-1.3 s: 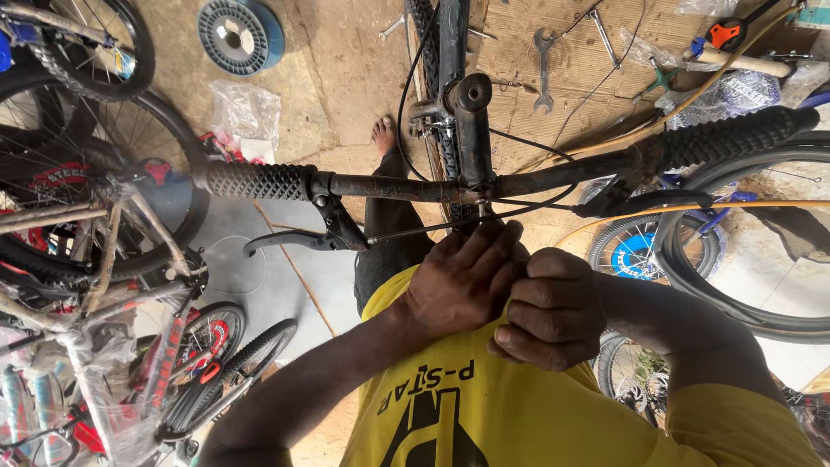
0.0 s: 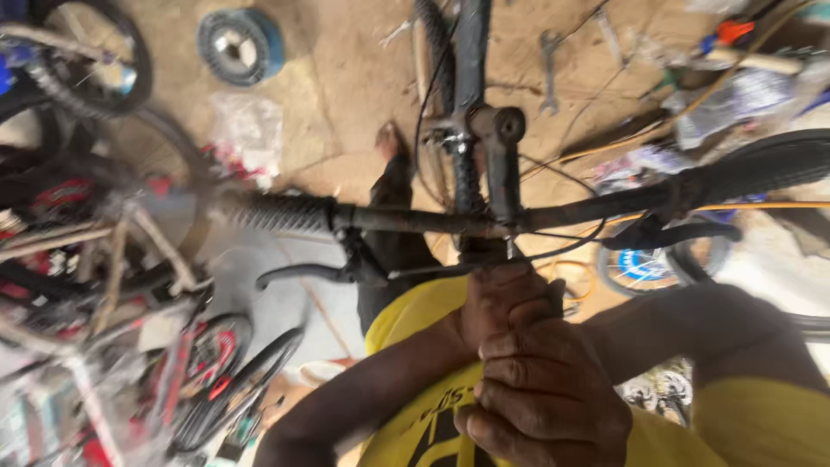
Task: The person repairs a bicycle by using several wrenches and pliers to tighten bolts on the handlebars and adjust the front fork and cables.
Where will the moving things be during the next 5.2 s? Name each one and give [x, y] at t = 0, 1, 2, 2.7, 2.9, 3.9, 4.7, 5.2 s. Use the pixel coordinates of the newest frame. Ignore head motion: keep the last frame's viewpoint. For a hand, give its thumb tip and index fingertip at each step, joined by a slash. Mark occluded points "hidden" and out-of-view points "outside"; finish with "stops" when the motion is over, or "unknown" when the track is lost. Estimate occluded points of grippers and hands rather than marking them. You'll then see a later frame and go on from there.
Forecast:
black bicycle with rusty handlebar: [499, 166] [499, 166] [499, 166] [499, 166] [499, 166] [498, 166] [502, 155] [499, 146]
red-handled hex wrench: [512, 253] [512, 263] [511, 264] [513, 264] [510, 253] [504, 246] [514, 266] [512, 279]
left hand: [557, 310]/[555, 299] [509, 281]/[523, 273] [513, 294]/[531, 276] [530, 280]/[521, 256] [527, 285]/[523, 256] [336, 224]/[299, 202] [363, 215]/[330, 180] [356, 211]/[324, 174]
right hand: [433, 431]/[455, 429] [498, 316]/[523, 308] [567, 309]/[567, 304] [539, 309]/[550, 291] [486, 305]/[497, 297] [512, 272]/[488, 266] [503, 289]/[536, 253] [575, 303]/[523, 270]

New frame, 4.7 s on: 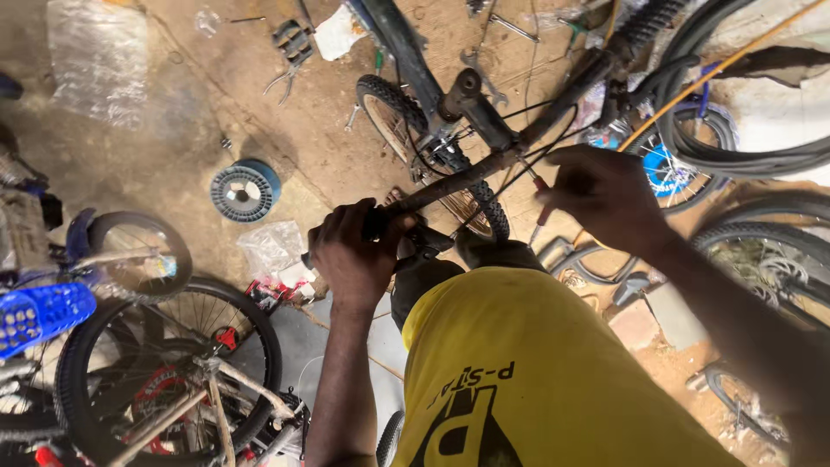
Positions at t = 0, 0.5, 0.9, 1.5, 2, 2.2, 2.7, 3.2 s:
black bicycle with rusty handlebar: [482, 114] [478, 116] [454, 110] [477, 109] [481, 113] [476, 109] [487, 115] [478, 119]
left hand: [412, 214]/[376, 204] [406, 215]/[370, 205] [360, 185]/[356, 210] [384, 198]/[373, 212] [411, 225]/[388, 207] [413, 222]/[388, 191] [410, 227]/[388, 212] [458, 203]/[447, 196]
right hand: [544, 206]/[551, 170] [605, 186]/[550, 185] [576, 186]/[537, 191] [552, 198]/[582, 154] [552, 205]/[549, 179] [558, 196]/[550, 183] [560, 205]/[549, 172] [647, 214]/[668, 174]

